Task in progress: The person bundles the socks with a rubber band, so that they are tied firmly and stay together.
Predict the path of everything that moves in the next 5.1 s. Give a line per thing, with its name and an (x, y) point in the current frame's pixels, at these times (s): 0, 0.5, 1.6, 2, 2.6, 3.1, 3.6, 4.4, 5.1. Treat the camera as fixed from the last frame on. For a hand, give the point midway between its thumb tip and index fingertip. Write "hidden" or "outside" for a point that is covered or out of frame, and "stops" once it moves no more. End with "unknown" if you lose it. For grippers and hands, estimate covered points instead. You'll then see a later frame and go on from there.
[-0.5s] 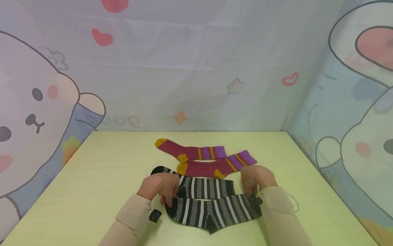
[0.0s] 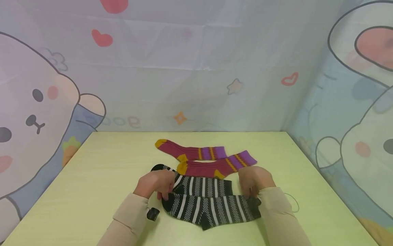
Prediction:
black and white striped sock: (193, 186) (193, 186) (193, 186) (190, 185) (190, 185) (190, 185) (190, 183) (200, 180) (209, 193)
left hand: (169, 193) (166, 190) (166, 185) (158, 162) (157, 159) (157, 165) (155, 161) (167, 165) (169, 178)
right hand: (241, 190) (240, 191) (235, 191) (228, 186) (221, 183) (219, 182) (220, 177) (230, 166) (245, 180)

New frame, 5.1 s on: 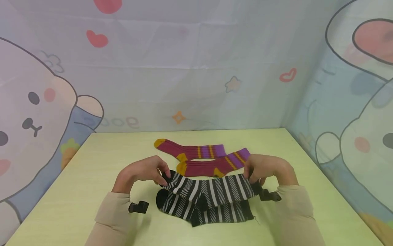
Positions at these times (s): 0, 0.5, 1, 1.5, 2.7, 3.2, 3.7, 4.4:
black and white striped sock: (203, 215) (203, 215) (203, 215) (198, 226) (203, 218) (204, 208) (206, 205) (206, 206)
black and white striped sock: (208, 191) (203, 206) (201, 207) (199, 210) (201, 202) (202, 194) (203, 191) (203, 190)
left hand: (168, 178) (162, 191) (166, 186) (165, 188) (165, 185) (166, 178) (167, 175) (168, 175)
right hand: (245, 178) (237, 191) (234, 191) (236, 199) (235, 190) (231, 177) stops

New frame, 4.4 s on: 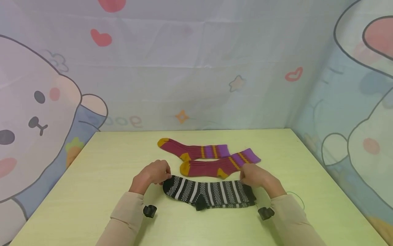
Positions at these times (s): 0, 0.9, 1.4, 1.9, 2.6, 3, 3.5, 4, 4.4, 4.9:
maroon, purple and yellow sock: (219, 167) (219, 167) (219, 167) (218, 168) (216, 168) (214, 168) (207, 182) (206, 190) stops
left hand: (171, 175) (179, 158) (185, 162) (186, 164) (181, 158) (177, 161) (166, 165) (164, 173) stops
right hand: (237, 178) (247, 149) (249, 152) (252, 155) (249, 156) (250, 160) (248, 171) (247, 181) (246, 183) (245, 186)

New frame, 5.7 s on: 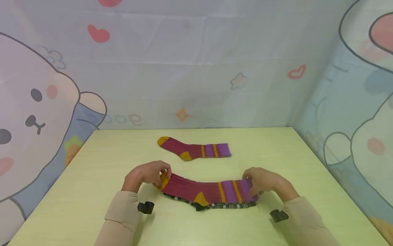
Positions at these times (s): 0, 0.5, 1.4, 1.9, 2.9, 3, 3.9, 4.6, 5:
left hand: (164, 179) (166, 179) (165, 182) (165, 181) (166, 135) (166, 134) (166, 137) (166, 141) (165, 141)
right hand: (241, 184) (243, 184) (245, 187) (245, 186) (226, 147) (225, 146) (222, 145) stops

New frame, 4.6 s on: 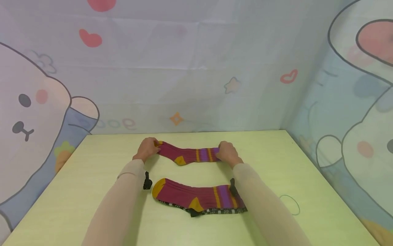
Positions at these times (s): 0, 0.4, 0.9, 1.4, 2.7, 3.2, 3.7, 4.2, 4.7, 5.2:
maroon, purple and yellow sock: (185, 155) (185, 155) (185, 156) (187, 159) (196, 176) (199, 191) (201, 194) (201, 196) stops
left hand: (161, 145) (160, 145) (161, 143) (165, 142) (165, 153) (169, 167) (166, 176) (164, 181) stops
right hand: (217, 152) (215, 150) (215, 152) (215, 148) (230, 159) (233, 166) (234, 172) (237, 181) (240, 187) (241, 190)

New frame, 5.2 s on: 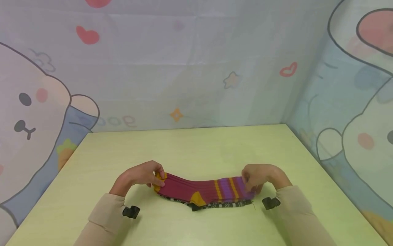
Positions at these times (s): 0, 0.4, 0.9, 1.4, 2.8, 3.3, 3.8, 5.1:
maroon, purple and yellow sock: (201, 191) (201, 191) (201, 192) (201, 192) (211, 191) stops
left hand: (165, 178) (163, 180) (162, 183) (161, 184) (225, 172) (234, 175) (240, 181) (237, 190)
right hand: (241, 184) (241, 185) (242, 187) (241, 185) (270, 181) (279, 183) (288, 187) (287, 186)

